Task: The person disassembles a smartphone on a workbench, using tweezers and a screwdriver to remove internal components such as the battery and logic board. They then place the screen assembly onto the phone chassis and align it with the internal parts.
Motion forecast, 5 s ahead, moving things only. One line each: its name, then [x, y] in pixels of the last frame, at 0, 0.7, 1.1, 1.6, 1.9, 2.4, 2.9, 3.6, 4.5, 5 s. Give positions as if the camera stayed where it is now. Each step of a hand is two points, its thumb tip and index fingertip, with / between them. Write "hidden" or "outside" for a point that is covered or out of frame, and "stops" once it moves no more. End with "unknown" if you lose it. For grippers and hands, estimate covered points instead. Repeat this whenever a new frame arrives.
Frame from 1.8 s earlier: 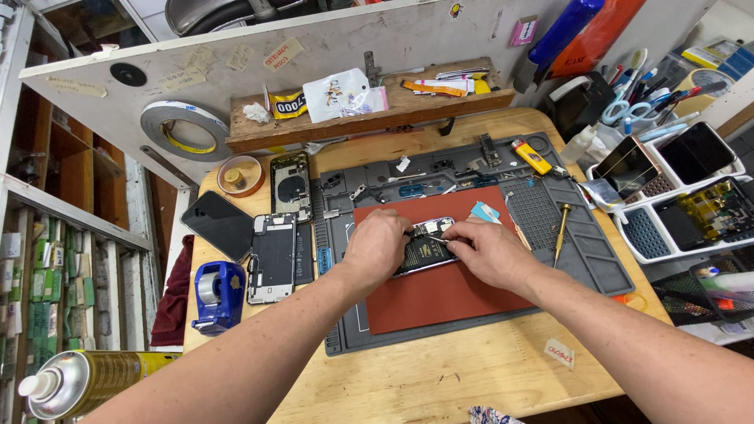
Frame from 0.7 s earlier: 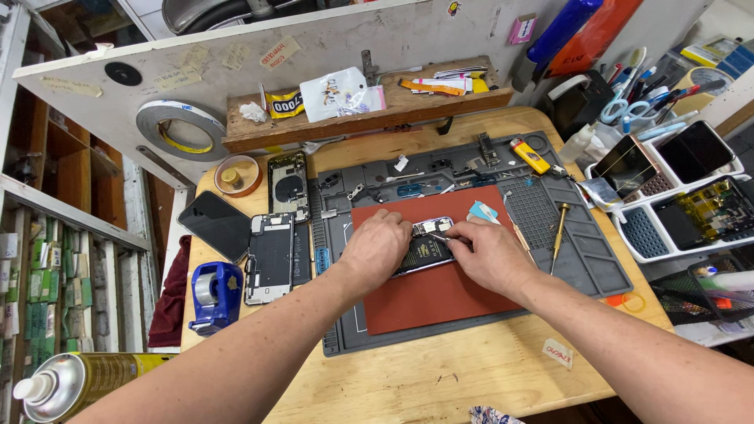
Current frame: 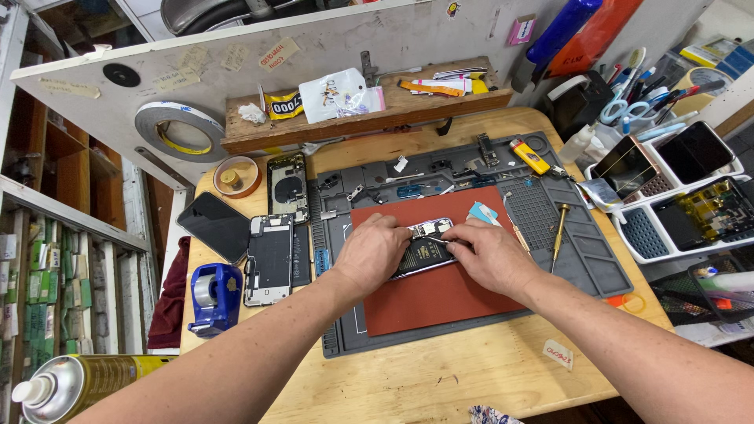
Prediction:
opened phone chassis with battery: [422, 249] [421, 248] [420, 246] [421, 248] [427, 249] [411, 215] [404, 242] stops
metal tweezers: [445, 240] [443, 242] [441, 242] [507, 225] [524, 226] stops
small logic board: [487, 150] [487, 150] [487, 150] [487, 150] [487, 150] [487, 150] [487, 150] [478, 157] [442, 194] [449, 201]
left hand: [404, 245]/[405, 240] [404, 241]/[408, 231] [402, 241]/[405, 232] [415, 288]/[392, 239] [407, 279]/[395, 239] [392, 222]/[389, 225] [399, 236]/[412, 232] stops
right hand: [451, 248]/[448, 240] [451, 249]/[448, 239] [450, 251]/[448, 239] [500, 237]/[509, 218] [436, 281]/[426, 201] [413, 251]/[446, 195] [430, 226]/[427, 225] [481, 160]/[492, 151] [448, 206]/[455, 185] [435, 213]/[424, 215]

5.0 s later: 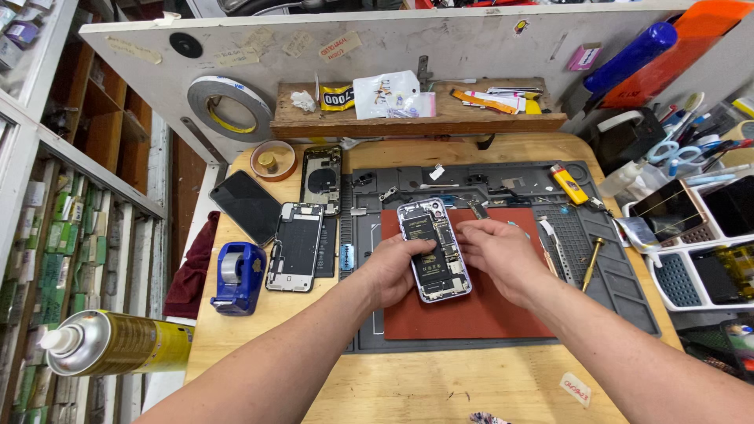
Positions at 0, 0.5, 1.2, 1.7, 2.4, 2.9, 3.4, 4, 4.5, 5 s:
left hand: [429, 241]/[435, 236] [436, 248]/[438, 237] [441, 255]/[439, 239] [438, 254]/[435, 237] [445, 258]/[434, 237] [444, 262]/[434, 237] [440, 262]/[435, 241] [438, 262]/[438, 241] [438, 249]/[439, 238] [434, 243]/[436, 237]
right hand: [466, 225]/[454, 225] [450, 242]/[447, 235] [451, 246]/[445, 238] [455, 257]/[446, 236] [451, 254]/[446, 238] [453, 253]/[444, 237] [450, 253]/[447, 241] [448, 260]/[446, 247] [450, 256]/[450, 248] [451, 226]/[448, 226]

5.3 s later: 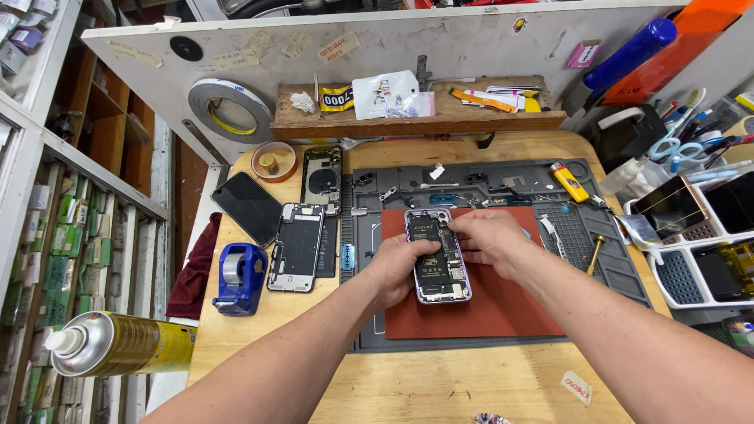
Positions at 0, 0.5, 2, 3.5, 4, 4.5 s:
metal tweezers: [555, 240] [555, 240] [513, 231] [510, 235] [490, 259] [486, 254]
small white sticker: hidden hidden [480, 228] [565, 233] stops
right hand: [452, 224]/[451, 227] [525, 220]/[528, 216] [507, 235]/[510, 231] [486, 239]/[488, 232] [472, 254]/[470, 249] [470, 256]/[470, 250]

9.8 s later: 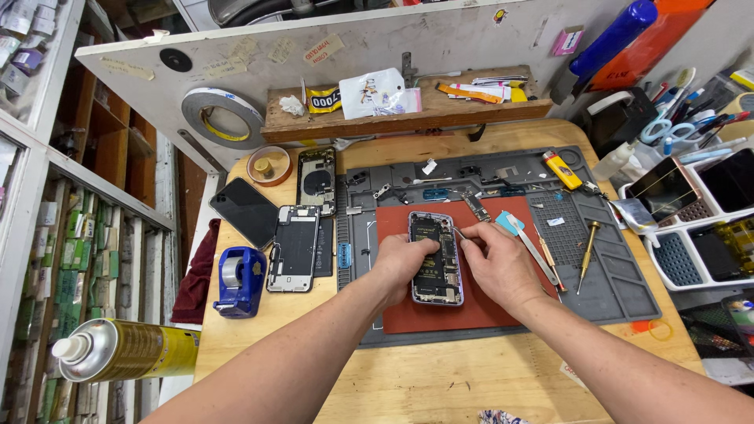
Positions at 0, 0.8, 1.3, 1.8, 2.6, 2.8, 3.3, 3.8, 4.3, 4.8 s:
opened phone chassis with battery: [435, 258] [422, 267] [421, 270] [420, 270] [422, 269] [422, 269] [422, 269] [426, 267] [431, 253] [415, 248]
metal tweezers: [462, 236] [456, 249] [449, 251] [443, 249] [449, 250] [450, 248] [547, 217] [553, 240] stops
left hand: [433, 244]/[435, 247] [426, 231]/[411, 225] [429, 241]/[414, 230] [426, 244]/[415, 232] [403, 208]/[393, 218] [385, 222]/[380, 233] [383, 259]/[379, 258] [412, 260]/[411, 265] [414, 250]/[428, 247] [400, 246]/[413, 243]
right hand: [464, 242]/[464, 237] [457, 256]/[456, 245] [453, 260]/[449, 249] [453, 259]/[448, 251] [454, 258]/[451, 251] [458, 253]/[455, 245] [543, 223]/[553, 211] [446, 274]/[448, 275] [449, 254]/[446, 251] [430, 250]/[436, 249]

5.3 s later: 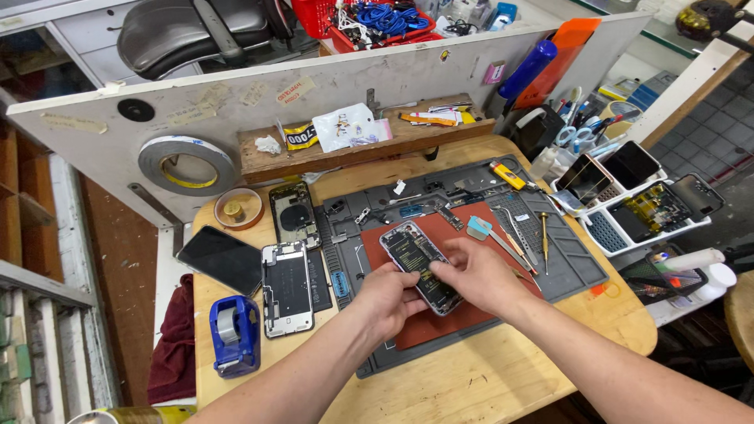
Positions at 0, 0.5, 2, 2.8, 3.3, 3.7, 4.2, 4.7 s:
phone screen assembly: [286, 289] [301, 266] [403, 223] [420, 233] stops
left hand: [415, 271]/[421, 265] [315, 277]/[303, 259] [386, 222]/[382, 216] [406, 240]/[407, 234] [406, 244]/[406, 239] stops
right hand: [431, 274]/[447, 249] [453, 302]/[426, 237] [458, 219]/[447, 212] [452, 268]/[441, 248] [449, 278]/[437, 258] [453, 279]/[435, 259] [454, 280]/[432, 262] [441, 276]/[427, 266]

